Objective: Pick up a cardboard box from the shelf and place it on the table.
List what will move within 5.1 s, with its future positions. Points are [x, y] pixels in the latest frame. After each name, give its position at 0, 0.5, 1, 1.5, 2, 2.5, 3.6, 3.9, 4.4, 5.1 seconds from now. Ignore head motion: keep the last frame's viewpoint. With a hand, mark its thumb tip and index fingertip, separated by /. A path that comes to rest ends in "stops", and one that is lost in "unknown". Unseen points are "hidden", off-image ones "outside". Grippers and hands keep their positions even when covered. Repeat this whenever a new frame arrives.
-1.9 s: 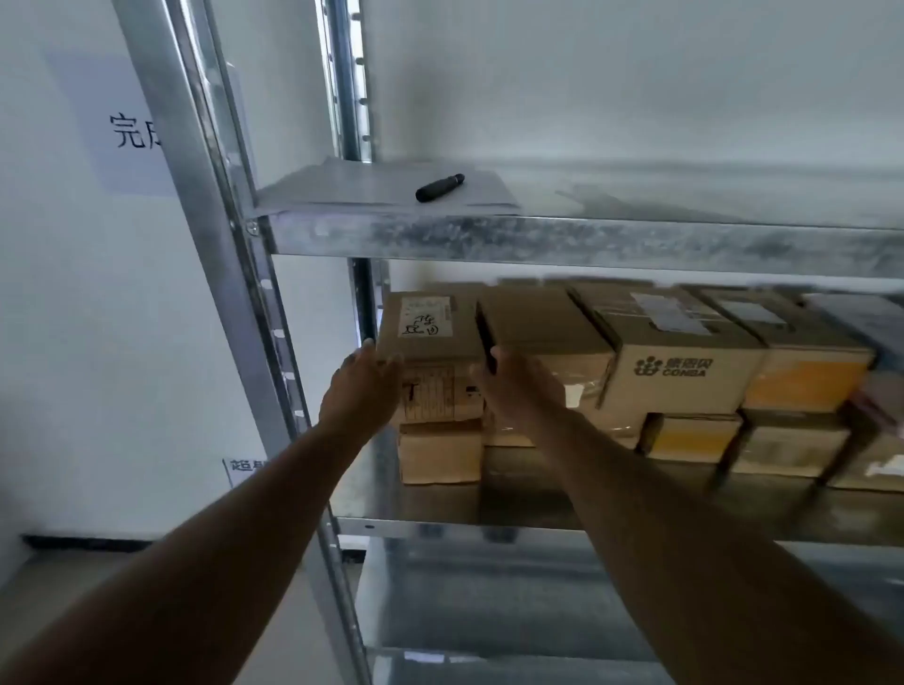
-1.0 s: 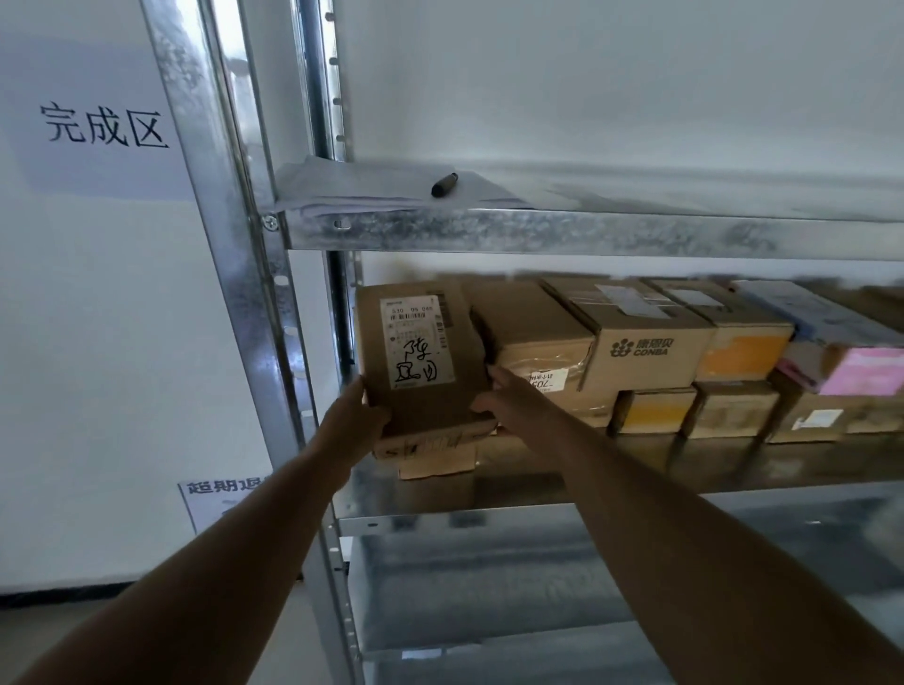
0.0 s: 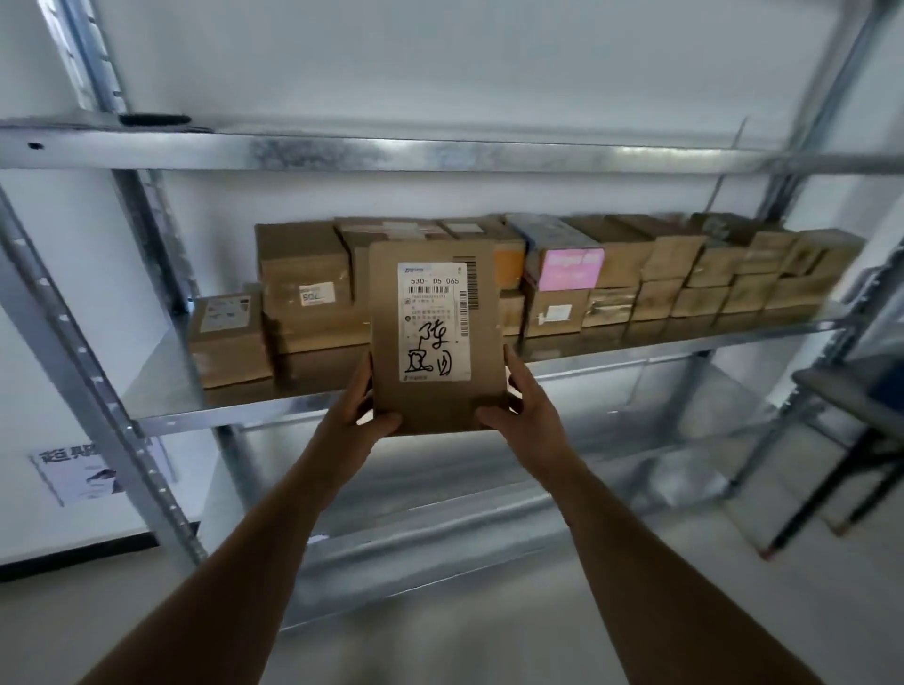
cardboard box with handwritten label: [436, 336] [693, 358] [871, 322] outside outside outside outside outside stops
left hand: [395, 416]/[389, 347] [666, 411]/[656, 345] [831, 340]/[824, 300] outside outside outside outside outside outside [788, 326]/[760, 312]
right hand: [475, 409]/[491, 342] [742, 443]/[771, 379] [899, 372]/outside outside outside outside outside outside outside [806, 323]/[805, 309]

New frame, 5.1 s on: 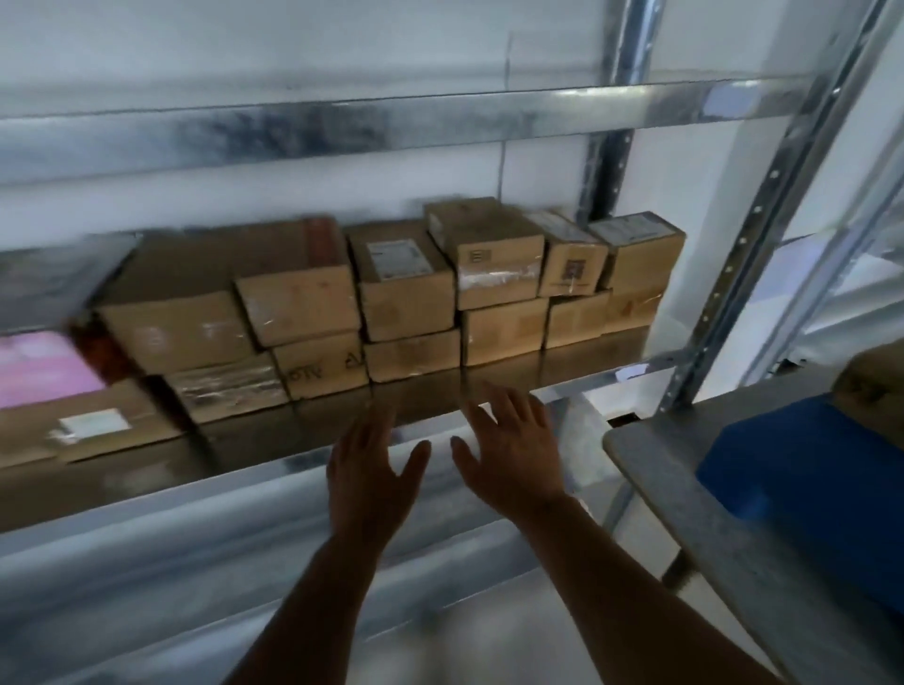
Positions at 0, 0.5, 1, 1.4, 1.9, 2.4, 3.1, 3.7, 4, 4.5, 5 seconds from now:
plain cardboard box with small sticker: hidden outside outside outside outside outside outside outside outside [188, 652] [731, 555]
left hand: [425, 444]/[395, 412] outside outside outside outside outside outside outside outside outside [542, 631]/[571, 547]
right hand: [450, 440]/[466, 404] outside outside outside outside outside outside outside outside outside outside

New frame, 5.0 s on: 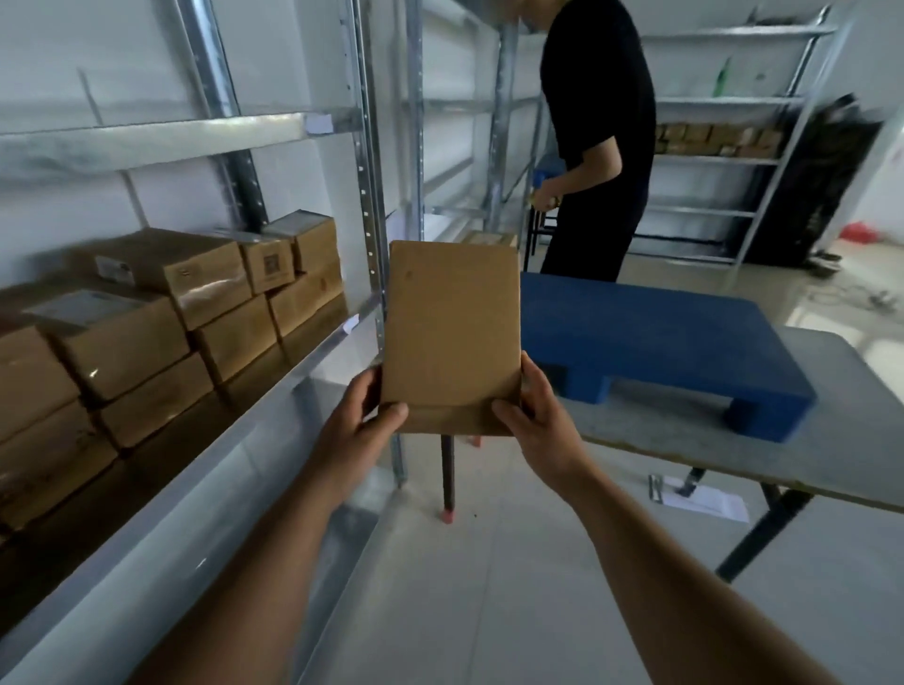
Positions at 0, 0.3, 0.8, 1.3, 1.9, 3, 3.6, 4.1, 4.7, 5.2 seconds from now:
plain cardboard box with small sticker: [452, 336] [508, 310] [554, 260] [552, 278] [541, 259] stops
left hand: [406, 398]/[394, 360] [468, 345]/[462, 317] [526, 278]/[518, 263] [531, 283]/[518, 277] [499, 252]/[499, 248] [489, 264]/[478, 258] [377, 354]/[347, 349] [94, 603]/[11, 625] unknown
right hand: [495, 401]/[511, 346] [535, 365]/[554, 321] [571, 289]/[590, 270] [563, 291]/[587, 281] [553, 271]/[574, 263] [520, 271]/[521, 265] [395, 339]/[389, 330] [151, 533]/[137, 507] unknown

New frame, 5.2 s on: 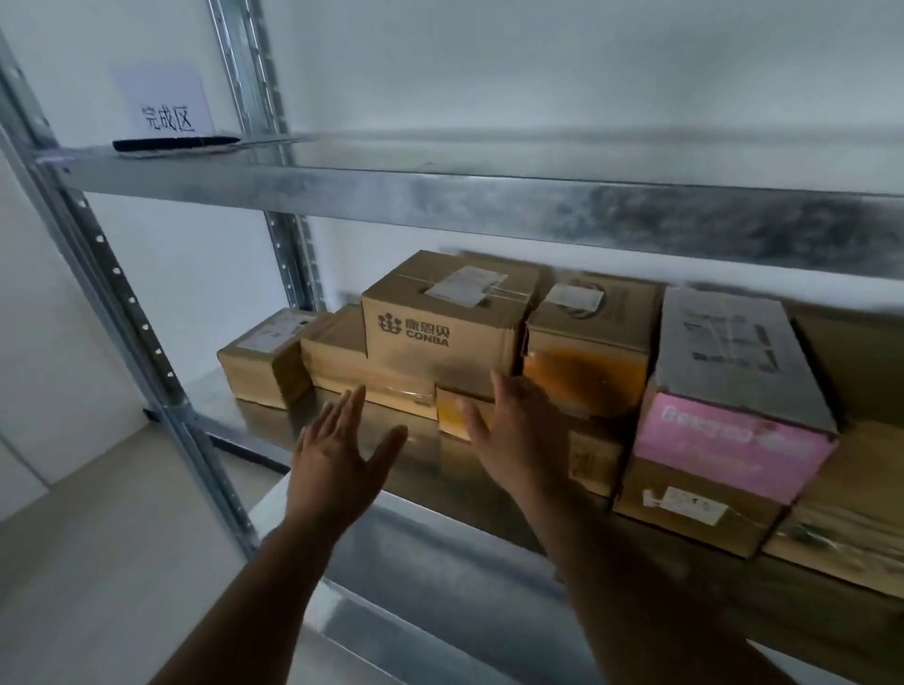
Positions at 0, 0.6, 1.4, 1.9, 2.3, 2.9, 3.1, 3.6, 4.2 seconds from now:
CONBA cardboard box: [452, 319] [438, 315] [389, 345] [386, 446] [524, 653] hidden hidden hidden hidden
left hand: [402, 428]/[360, 381] [373, 279]/[371, 301] [303, 365]/[313, 333] [262, 479]/[276, 428] [342, 682]/[370, 581] outside unknown
right hand: [461, 395]/[492, 364] [486, 310]/[497, 332] [433, 395]/[450, 373] [458, 552]/[477, 503] outside unknown

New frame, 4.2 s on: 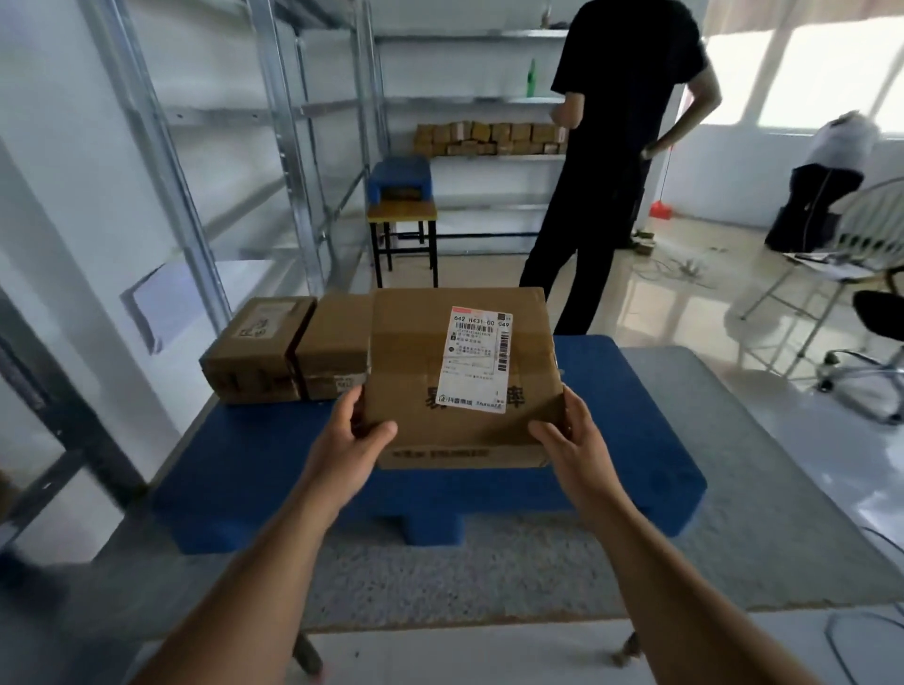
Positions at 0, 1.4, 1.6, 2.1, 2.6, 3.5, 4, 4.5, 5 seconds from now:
CONBA cardboard box: [463, 376] [446, 340] [446, 337] [449, 347] stops
left hand: [394, 415]/[362, 378] [401, 342]/[387, 321] [400, 340]/[385, 316] [354, 392]/[312, 362] [166, 613]/[35, 619] unknown
right hand: [529, 421]/[550, 379] [489, 344]/[496, 336] [487, 341]/[500, 330] [399, 380]/[406, 346] [219, 555]/[220, 495] unknown

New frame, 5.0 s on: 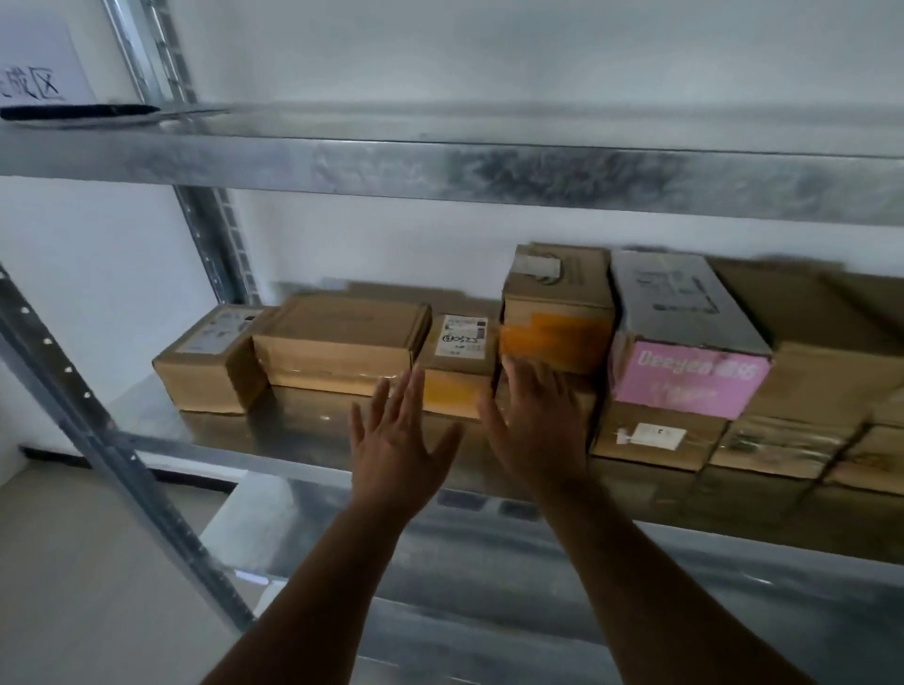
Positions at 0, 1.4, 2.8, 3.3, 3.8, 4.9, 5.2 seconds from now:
printed cardboard box with orange end: [558, 305] [533, 308] outside outside hidden hidden hidden
left hand: [460, 421]/[417, 360] [483, 312]/[483, 274] outside outside unknown
right hand: [481, 393]/[508, 360] [561, 327]/[577, 287] outside unknown

